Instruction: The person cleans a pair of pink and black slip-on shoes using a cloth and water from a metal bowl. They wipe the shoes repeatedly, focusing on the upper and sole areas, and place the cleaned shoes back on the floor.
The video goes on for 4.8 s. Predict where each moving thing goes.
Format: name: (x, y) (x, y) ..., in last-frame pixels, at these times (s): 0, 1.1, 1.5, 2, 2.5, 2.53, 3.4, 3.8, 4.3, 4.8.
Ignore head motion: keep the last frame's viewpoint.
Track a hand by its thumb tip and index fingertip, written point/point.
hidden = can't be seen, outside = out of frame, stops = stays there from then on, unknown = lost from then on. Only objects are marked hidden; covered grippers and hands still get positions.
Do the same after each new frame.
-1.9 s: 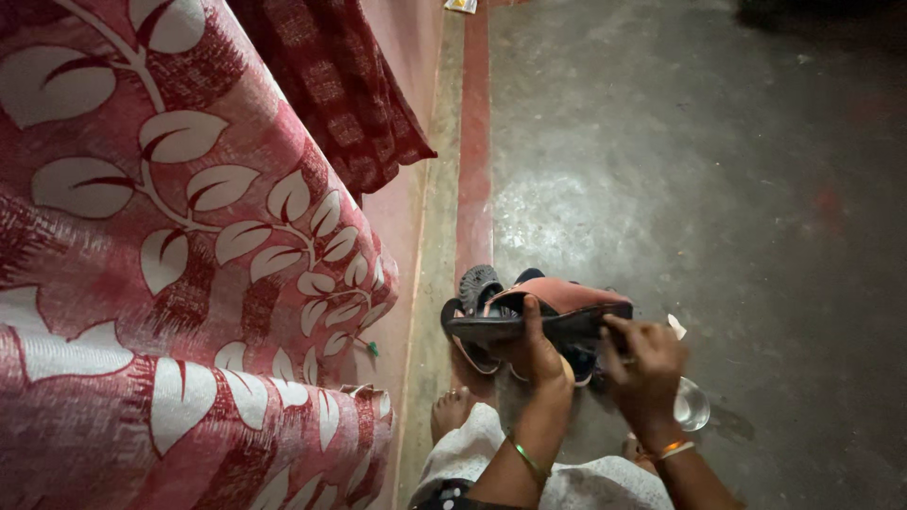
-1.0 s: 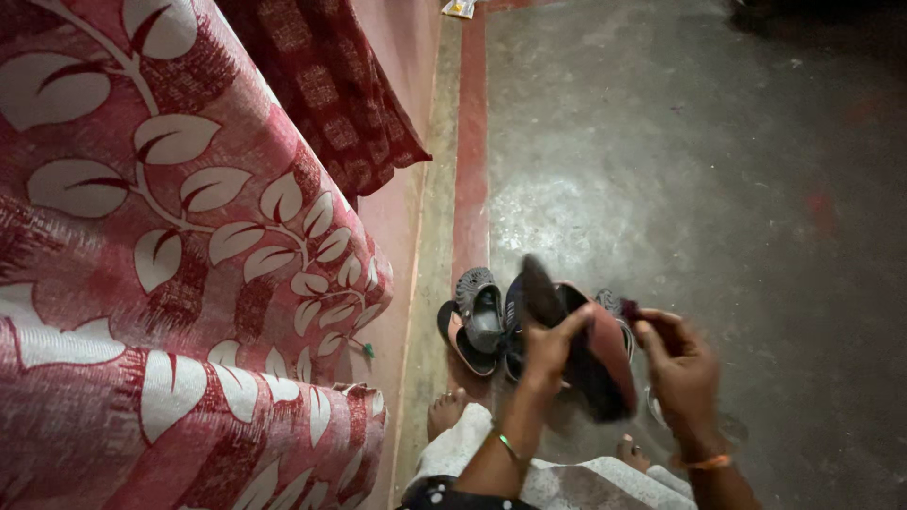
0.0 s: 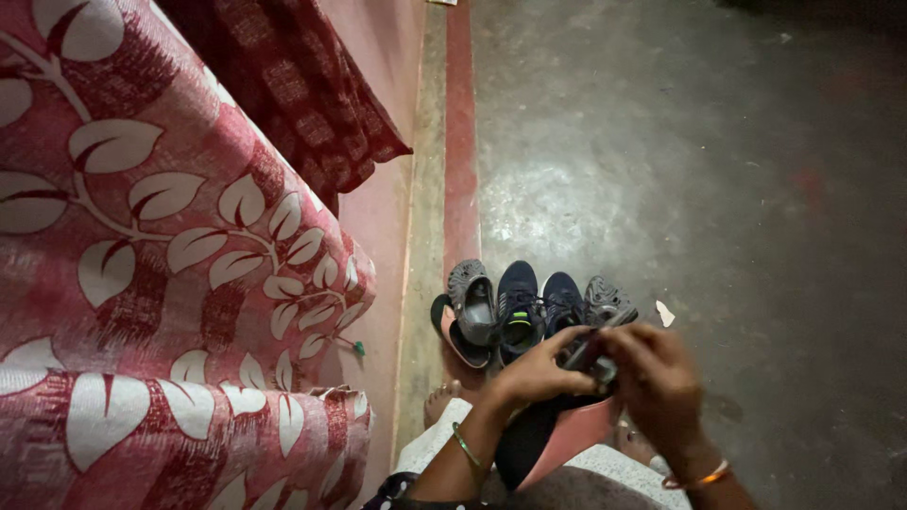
pink and black sandal: (560, 418) (577, 401) (567, 393) (544, 371) (560, 377) (557, 373) (542, 353) (549, 355) (563, 366) (529, 338)
small dark red cloth: (595, 344) (647, 319) (624, 321) (578, 355) (608, 323) (599, 329) (572, 343) (567, 351) (565, 359) (587, 388)
left hand: (598, 389)/(595, 331) (568, 367)/(595, 372) (554, 344)/(580, 342) (528, 326)/(551, 321) (542, 342)/(564, 341) (539, 340)/(561, 339) (523, 310)/(549, 312) (539, 313)/(556, 316) (560, 324)/(570, 329) (496, 287)/(525, 291)
right hand: (613, 347)/(612, 328) (667, 328)/(665, 315) (636, 334)/(639, 317) (597, 368)/(593, 348) (620, 337)/(619, 321) (612, 340)/(610, 324) (586, 368)/(585, 352) (583, 371)/(577, 356) (577, 370)/(579, 350) (613, 390)/(600, 383)

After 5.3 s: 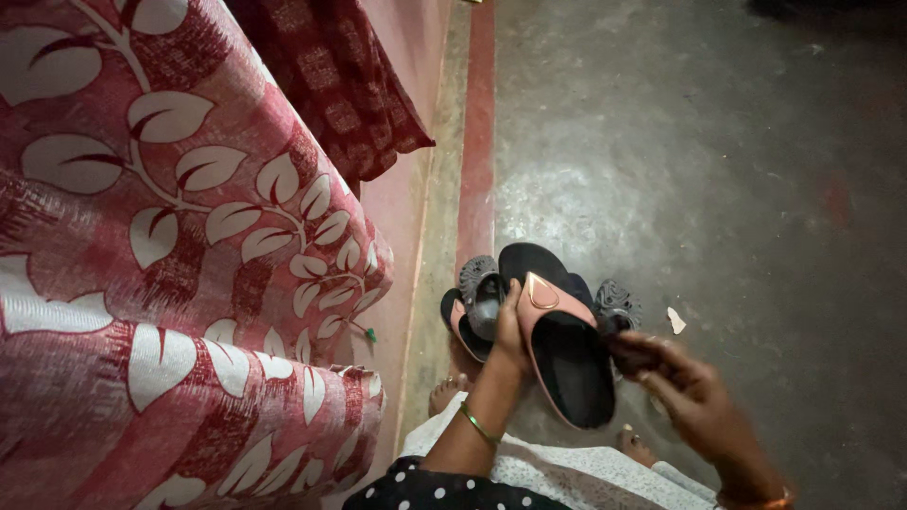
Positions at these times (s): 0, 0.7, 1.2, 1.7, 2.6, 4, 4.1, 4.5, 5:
pink and black sandal: (557, 333) (591, 335) (533, 299) (567, 320) (547, 301) (513, 286) (503, 284) (555, 299) (512, 290)
small dark red cloth: (618, 347) (586, 359) (562, 367) (585, 320) (574, 340) (547, 355) (546, 356) (569, 328) (563, 360)
left hand: (514, 280)/(555, 282) (557, 296)/(607, 301) (485, 271)/(541, 268) (531, 283)/(572, 281) (506, 274)/(551, 266) (469, 260)/(518, 244) (459, 258)/(506, 243) (517, 275)/(549, 266) (472, 261)/(514, 248)
right hand: (639, 378)/(623, 342) (603, 359)/(603, 336) (569, 389)/(564, 367) (587, 350)/(579, 327) (592, 362)/(576, 338) (568, 381)/(553, 363) (565, 384)/(552, 369) (588, 351)/(576, 329) (581, 376)/(570, 358)

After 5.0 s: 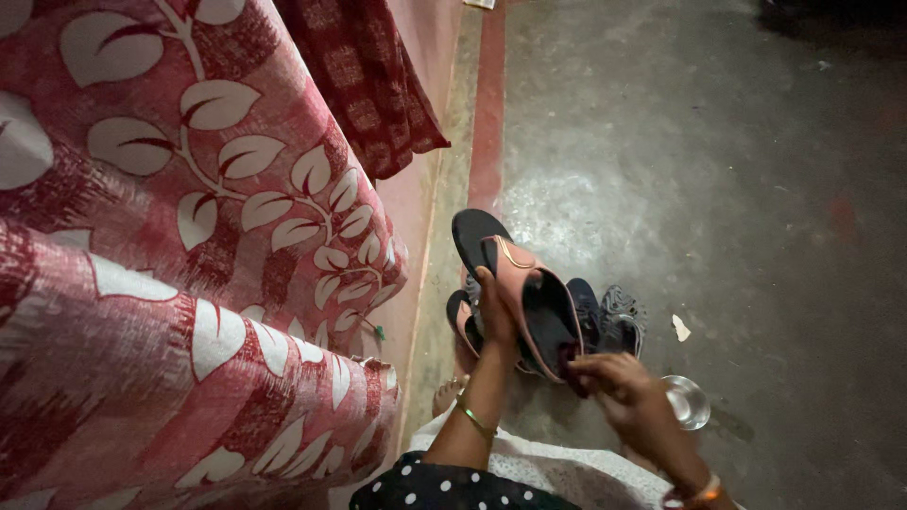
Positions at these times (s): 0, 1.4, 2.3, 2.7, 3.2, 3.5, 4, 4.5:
pink and black sandal: (522, 293) (572, 360) (570, 374) (595, 395) (583, 416) (584, 403) (589, 372) (582, 320)
small dark red cloth: (571, 364) hidden hidden (694, 304) (604, 331) (650, 313) (693, 306) (586, 342)
left hand: (483, 263)/(525, 251) (565, 339)/(594, 336) (561, 338)/(596, 334) (597, 341)/(623, 365) (611, 365)/(609, 374) (597, 357)/(602, 376) (567, 320)/(611, 338) (546, 282)/(601, 297)
right hand: (589, 381)/(579, 363) (614, 371)/(613, 349) (624, 356)/(623, 336) (689, 320)/(695, 303) (626, 355)/(627, 341) (642, 341)/(657, 311) (688, 321)/(699, 299) (592, 374)/(587, 349)

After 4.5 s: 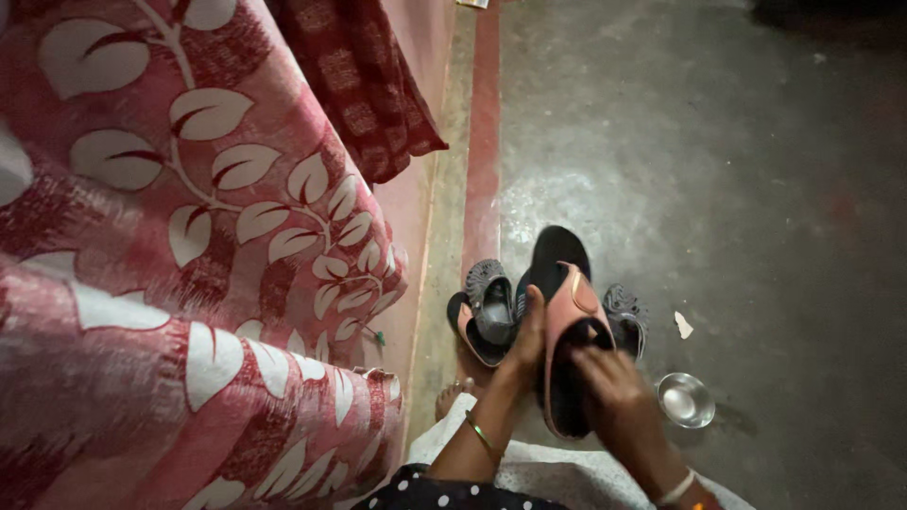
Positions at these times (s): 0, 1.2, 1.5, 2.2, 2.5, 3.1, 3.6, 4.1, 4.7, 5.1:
pink and black sandal: (570, 326) (512, 341) (524, 333) (537, 335) (534, 327) (522, 324) (546, 293) (569, 314) (523, 277) (579, 307)
small dark red cloth: (574, 348) (647, 394) (656, 397) (665, 386) (669, 380) (651, 375) (608, 300) (578, 318) (538, 341) (555, 344)
left hand: (531, 289)/(587, 300) (470, 311)/(512, 319) (480, 304)/(524, 314) (495, 301)/(539, 308) (490, 298)/(520, 299) (480, 295)/(502, 293) (492, 267)/(546, 260) (530, 284)/(563, 275) (470, 254)/(528, 251) (539, 280)/(560, 276)
right hand: (582, 381)/(575, 355) (643, 402)/(651, 383) (650, 396)/(654, 391) (665, 389)/(662, 383) (671, 382)/(665, 378) (650, 364)/(653, 357) (628, 309)/(617, 288) (580, 322)/(579, 312) (555, 358)/(541, 337) (596, 326)/(591, 311)

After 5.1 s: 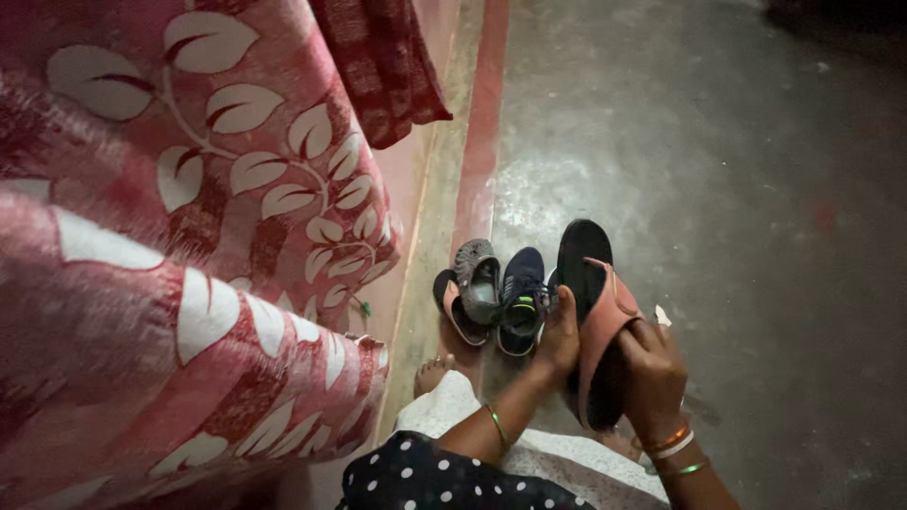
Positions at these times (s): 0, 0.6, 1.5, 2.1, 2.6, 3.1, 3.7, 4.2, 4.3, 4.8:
pink and black sandal: (595, 320) (564, 306) (606, 365) (602, 402) (607, 417) (602, 408) (624, 415) (622, 385) (616, 359) (625, 341)
small dark red cloth: (574, 361) (599, 368) (649, 343) (684, 325) (697, 327) (652, 343) (690, 327) (718, 335) (716, 339) (651, 349)
left hand: (560, 288)/(579, 285) (519, 264)/(581, 270) (584, 307)/(639, 334) (619, 342)/(639, 365) (634, 370)/(628, 380) (618, 355)/(617, 369) (635, 365)/(631, 372) (589, 321)/(646, 350) (561, 301)/(642, 331) (583, 307)/(640, 314)
right hand: (616, 345)/(614, 330) (621, 382)/(610, 364) (680, 353)/(684, 332) (690, 349)/(697, 331) (702, 351)/(704, 333) (657, 370)/(656, 343) (692, 341)/(698, 324) (724, 341)/(729, 322) (722, 349)/(720, 334) (635, 358)/(638, 344)

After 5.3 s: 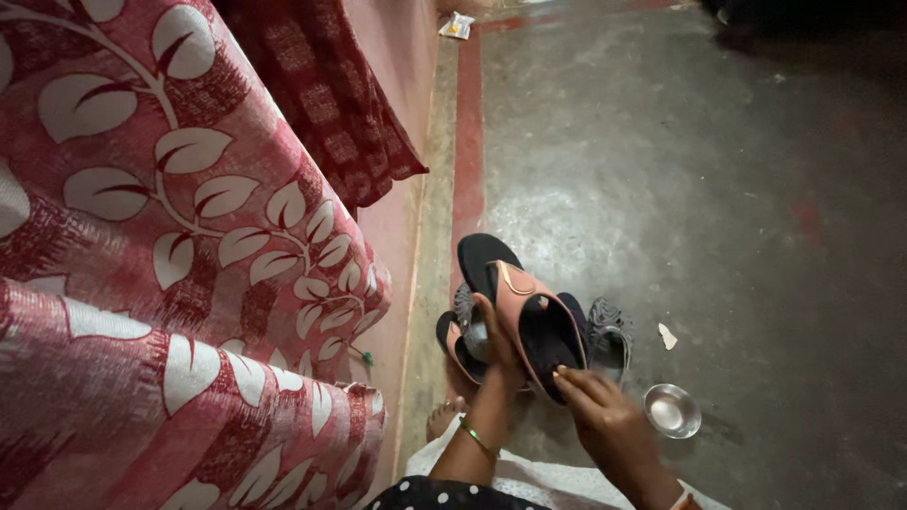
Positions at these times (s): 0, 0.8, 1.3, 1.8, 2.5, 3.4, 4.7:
pink and black sandal: (524, 315) (515, 318) (579, 353) (534, 333) (563, 371) (575, 385) (585, 379)
left hand: (469, 296)/(526, 274) (457, 309)/(511, 282) (539, 327)/(603, 321) (481, 305)/(543, 292) (530, 321)/(591, 335) (567, 339)/(603, 361) (594, 379)/(583, 363)
right hand: (580, 402)/(558, 372) (576, 401)/(564, 379) (587, 370)/(587, 366) (565, 412)/(547, 395) (604, 371)/(595, 345) (624, 364)/(618, 347) (587, 381)/(579, 360)

